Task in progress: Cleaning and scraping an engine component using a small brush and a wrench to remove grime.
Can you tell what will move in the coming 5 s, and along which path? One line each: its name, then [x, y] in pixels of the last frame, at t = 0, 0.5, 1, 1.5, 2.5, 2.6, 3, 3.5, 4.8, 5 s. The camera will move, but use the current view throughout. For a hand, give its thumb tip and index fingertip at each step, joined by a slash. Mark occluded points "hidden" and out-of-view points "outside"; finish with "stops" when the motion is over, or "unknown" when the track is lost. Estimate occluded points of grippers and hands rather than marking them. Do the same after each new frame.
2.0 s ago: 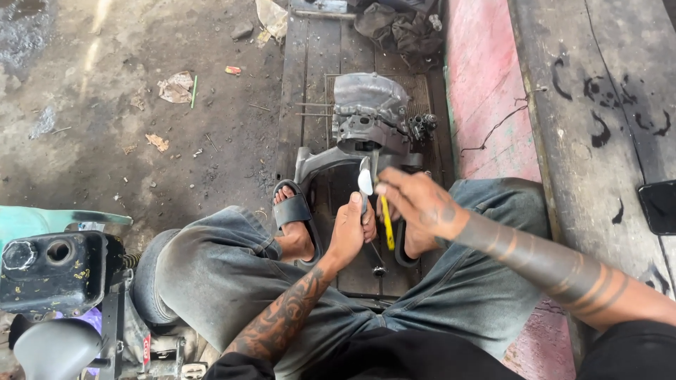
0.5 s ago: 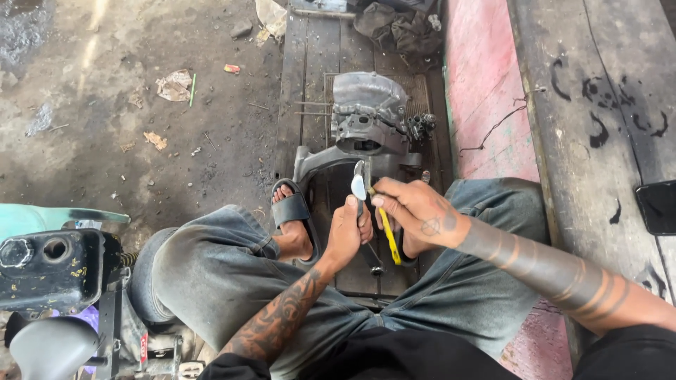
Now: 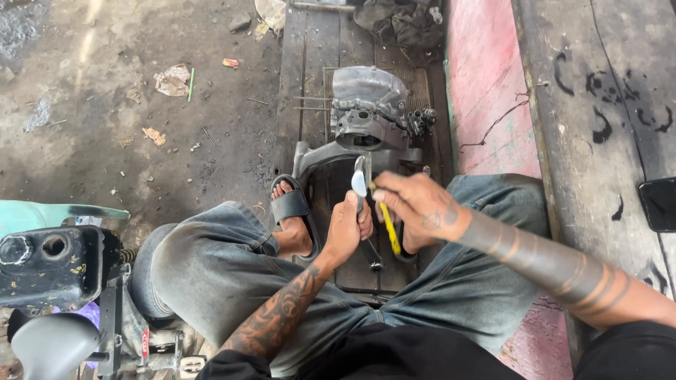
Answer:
small yellow-handled wire brush: [383, 209] [383, 210] [382, 210] [382, 211] [381, 210] [386, 194] [380, 215] [381, 209] [384, 214] [387, 205]
right hand: [380, 189]/[377, 200] [380, 194]/[378, 202] [379, 193]/[375, 201] [380, 197]/[374, 204] [376, 195]/[373, 204] [381, 190]/[378, 194] [376, 202]/[374, 209] [378, 198]/[377, 205] [381, 193]/[381, 200] [385, 192]/[386, 197]

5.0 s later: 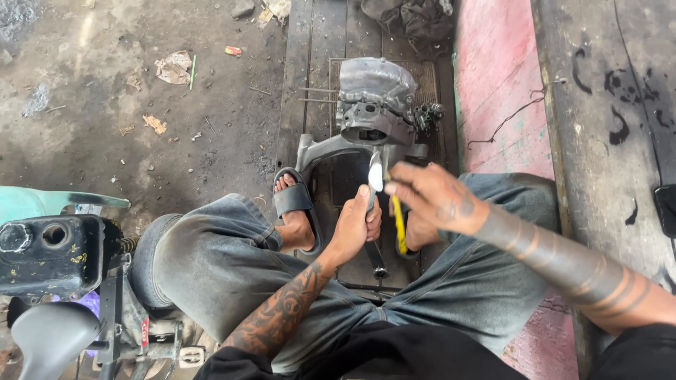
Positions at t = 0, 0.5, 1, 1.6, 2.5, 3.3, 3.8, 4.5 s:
chrome kick-start lever: [373, 214] [371, 213] [372, 211] [370, 212] [369, 227] [359, 229] [360, 235] [387, 185]
small yellow-handled wire brush: [395, 203] [394, 202] [394, 206] [389, 207] [430, 144] [408, 150] [422, 166] [477, 122]
left hand: [365, 184]/[372, 220] [363, 185]/[369, 220] [362, 185]/[369, 218] [360, 186]/[368, 220] [365, 186]/[362, 227] [353, 186]/[351, 234] [365, 193]/[352, 238] [352, 188]/[398, 167]
right hand: [394, 189]/[394, 194] [389, 192]/[392, 197] [390, 194]/[392, 199] [391, 195]/[388, 201] [427, 123]/[419, 132] [421, 147]/[404, 157] [424, 148]/[403, 156] [461, 109]/[453, 125]

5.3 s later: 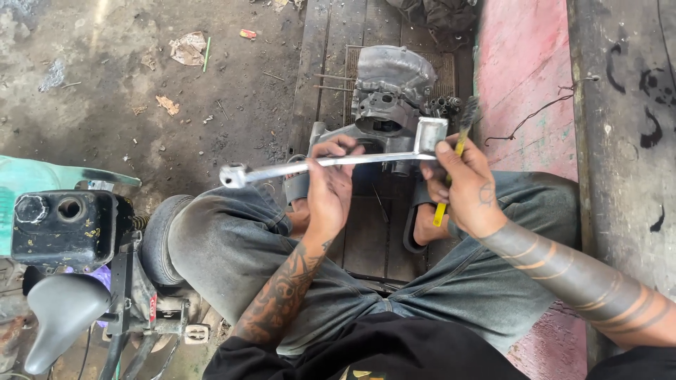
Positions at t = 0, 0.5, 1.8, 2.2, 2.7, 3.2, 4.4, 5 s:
chrome kick-start lever: [343, 161] [292, 155] [287, 125] [289, 119] [284, 123] stops
small yellow-handled wire brush: [454, 164] [401, 166] [406, 135] [411, 142] [407, 142] [407, 146] [404, 150] [402, 145]
left hand: [305, 160]/[337, 156] [248, 145]/[284, 153] [242, 119]/[290, 129] [243, 113]/[290, 125] [236, 116]/[284, 127] [235, 120]/[286, 131] stops
right hand: [443, 144]/[441, 150] [400, 173]/[395, 167] [432, 155]/[411, 136] [436, 159]/[411, 144] [436, 164]/[410, 148] [433, 163]/[407, 149] [434, 163]/[406, 150] [429, 165]/[404, 152]

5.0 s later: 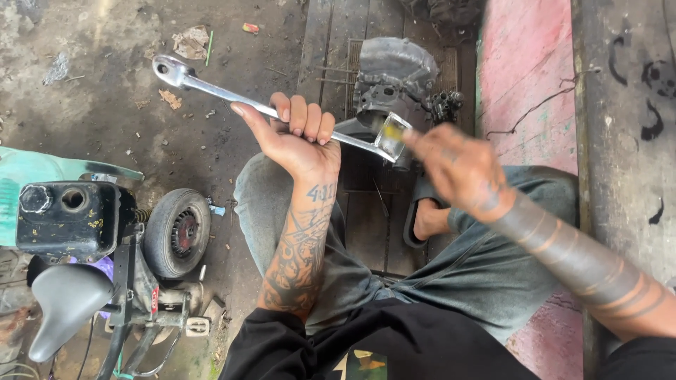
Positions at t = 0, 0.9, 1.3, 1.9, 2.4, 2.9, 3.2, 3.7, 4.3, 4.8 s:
small yellow-handled wire brush: [402, 136] [410, 128] [398, 156] [410, 134] [406, 145] [399, 159] [401, 152] [410, 137] [398, 160] [400, 157]
right hand: [429, 156]/[404, 143] [434, 141]/[412, 129] [423, 167]/[400, 158] [432, 155]/[415, 143] [427, 168]/[416, 164] [423, 179]/[408, 172] [424, 175]/[414, 175] [431, 161]/[416, 150] [417, 175]/[399, 164] [422, 174]/[405, 166]

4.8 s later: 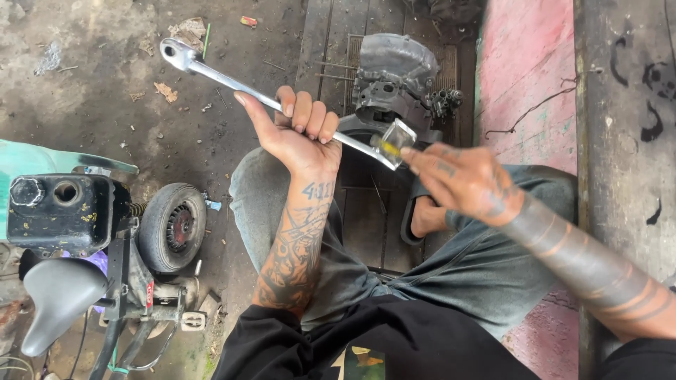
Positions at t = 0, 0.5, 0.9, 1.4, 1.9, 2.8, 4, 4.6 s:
chrome kick-start lever: [293, 110] [300, 109] [280, 111] [275, 116] [278, 126] [288, 113] [301, 122] [310, 122]
small yellow-handled wire brush: [399, 153] [458, 130] [462, 137] [417, 141] [421, 171] [456, 126] [415, 144] [419, 149]
left hand: [239, 100]/[287, 118] [254, 89]/[298, 115] [235, 104]/[289, 121] [235, 114]/[286, 124] [240, 127]/[291, 134] [248, 112]/[302, 125] [245, 125]/[300, 129] [253, 124]/[307, 129]
right hand: [421, 170]/[403, 162] [451, 133]/[435, 132] [430, 145]/[419, 135] [434, 145]/[420, 141] [411, 161]/[404, 150] [445, 135]/[435, 126] [425, 147]/[411, 141] [432, 158]/[416, 143]

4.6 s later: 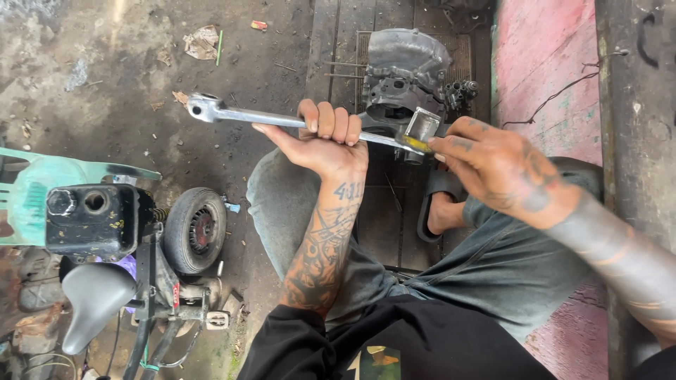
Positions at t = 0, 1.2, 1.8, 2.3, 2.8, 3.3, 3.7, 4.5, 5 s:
chrome kick-start lever: [317, 126] [315, 129] [342, 128] [325, 124] [324, 127] [326, 126] [326, 127] [325, 126] [317, 127]
small yellow-handled wire brush: [429, 148] [458, 147] [459, 157] [475, 149] [466, 149] [470, 150] [465, 151] [470, 151] [476, 139]
left hand: [261, 130]/[314, 133] [249, 140]/[308, 137] [281, 127]/[334, 134] [259, 129]/[314, 131] [260, 131]/[318, 132] [265, 127]/[319, 131] [262, 135]/[321, 134] [262, 133]/[320, 133] [252, 138]/[309, 134]
right hand: [442, 157]/[425, 143] [452, 148]/[429, 138] [442, 157]/[424, 147] [448, 151]/[437, 136] [454, 153]/[429, 138] [450, 152]/[434, 144] [456, 151]/[431, 139] [454, 150]/[432, 136] [455, 136]/[445, 124]

